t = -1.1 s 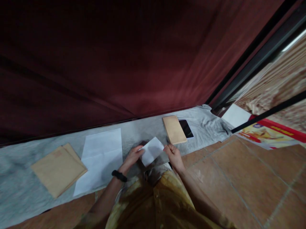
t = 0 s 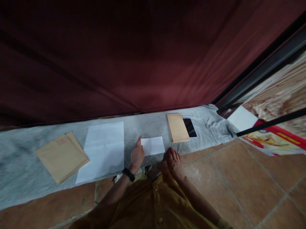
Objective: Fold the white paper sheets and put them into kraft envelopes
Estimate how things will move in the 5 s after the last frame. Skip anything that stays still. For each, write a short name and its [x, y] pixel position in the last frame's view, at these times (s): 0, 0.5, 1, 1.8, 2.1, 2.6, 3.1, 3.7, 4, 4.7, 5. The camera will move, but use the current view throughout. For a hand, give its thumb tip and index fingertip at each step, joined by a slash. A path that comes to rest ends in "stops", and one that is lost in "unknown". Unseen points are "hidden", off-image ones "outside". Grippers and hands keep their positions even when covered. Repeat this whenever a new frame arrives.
folded white paper: [153, 146] [154, 145] [152, 142] [152, 144] [153, 143] [152, 142] [152, 143] [149, 144] [150, 145] [152, 142] [149, 135]
left hand: [142, 148]/[141, 138] [143, 149]/[144, 139] [151, 158]/[153, 148] [155, 161]/[156, 150] [154, 158]/[156, 150] [149, 154]/[154, 147] [140, 158]/[146, 150] [141, 157]/[145, 150] [141, 157]/[145, 150] [152, 152]/[154, 146] [146, 140]/[147, 140]
right hand: [169, 159]/[167, 152] [153, 155]/[150, 154] [156, 149]/[154, 149] [168, 159]/[166, 149] [168, 156]/[166, 153] [159, 155]/[156, 150] [162, 152]/[158, 150] [148, 148]/[151, 138] [154, 148]/[159, 138] [164, 148]/[162, 142] [168, 155]/[166, 148]

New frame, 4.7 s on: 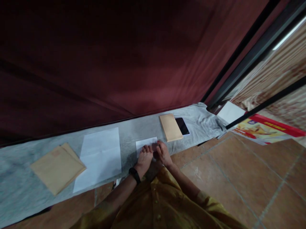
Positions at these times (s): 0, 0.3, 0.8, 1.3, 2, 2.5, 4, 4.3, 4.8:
folded white paper: [147, 144] [143, 137] [145, 144] [151, 155] [158, 146] [153, 148] [153, 142] stops
kraft envelope: [56, 169] [56, 169] [56, 169] [56, 169] [56, 169] [56, 169] hidden [112, 153] [125, 152]
left hand: [147, 153]/[149, 147] [140, 142]/[141, 142] unknown
right hand: [158, 148]/[156, 142] [162, 153]/[161, 148] [153, 148]/[153, 150] [156, 151]/[156, 150] [159, 147]/[158, 146] [158, 150]/[159, 148] [159, 159]/[159, 150] [156, 156]/[155, 154] [142, 153]/[143, 152]

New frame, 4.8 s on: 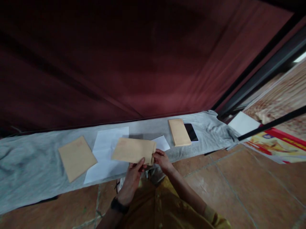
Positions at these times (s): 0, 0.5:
left hand: [145, 161]/[142, 160] [150, 168]/[149, 170]

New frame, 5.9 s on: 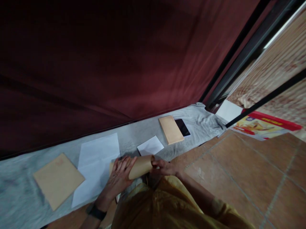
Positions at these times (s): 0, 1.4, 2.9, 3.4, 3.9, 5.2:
folded white paper: [151, 147] [159, 143] [156, 151] [155, 155] [157, 149] hidden
kraft envelope: [133, 167] [127, 163] [130, 161] [136, 159] [138, 157] [145, 142]
left hand: [130, 176]/[135, 158] [126, 175]/[125, 154] [131, 173]/[131, 151] [132, 172]/[137, 149] [135, 170]/[140, 147] [148, 164]/[147, 150]

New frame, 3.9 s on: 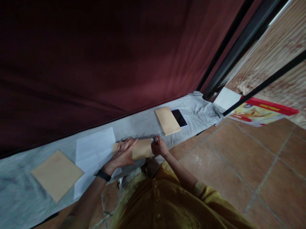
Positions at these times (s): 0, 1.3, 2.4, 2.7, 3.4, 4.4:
kraft envelope: [135, 149] [141, 134] [139, 136] stops
left hand: [133, 161]/[137, 140] [145, 155]/[143, 142] [141, 156]/[145, 150] [141, 157]/[145, 153] [142, 154]/[144, 150] [146, 161]/[143, 153]
right hand: [154, 145]/[153, 140] [151, 140]/[152, 141] [156, 147]/[154, 146] [155, 149]/[150, 147] [152, 144]/[151, 144] [154, 153]/[152, 144]

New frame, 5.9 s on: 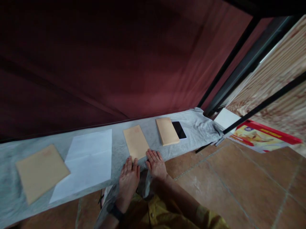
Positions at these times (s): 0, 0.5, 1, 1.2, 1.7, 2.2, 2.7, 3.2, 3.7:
kraft envelope: [137, 142] [137, 142] [136, 137] [139, 136] [141, 141] [140, 142] stops
left hand: [137, 168]/[136, 160] [134, 161]/[133, 154] [144, 153]/[135, 144] [140, 153]/[135, 148] [141, 155]/[139, 153] [137, 157]/[134, 153] [144, 164]/[144, 155] [146, 168]/[145, 157] [148, 168]/[147, 156]
right hand: [146, 163]/[146, 153] [142, 167]/[141, 156] [146, 156]/[143, 151] [147, 150]/[145, 155] [147, 155]/[147, 158] [145, 165]/[143, 155] [145, 166]/[142, 156] [149, 160]/[146, 152] [144, 151]/[143, 144]

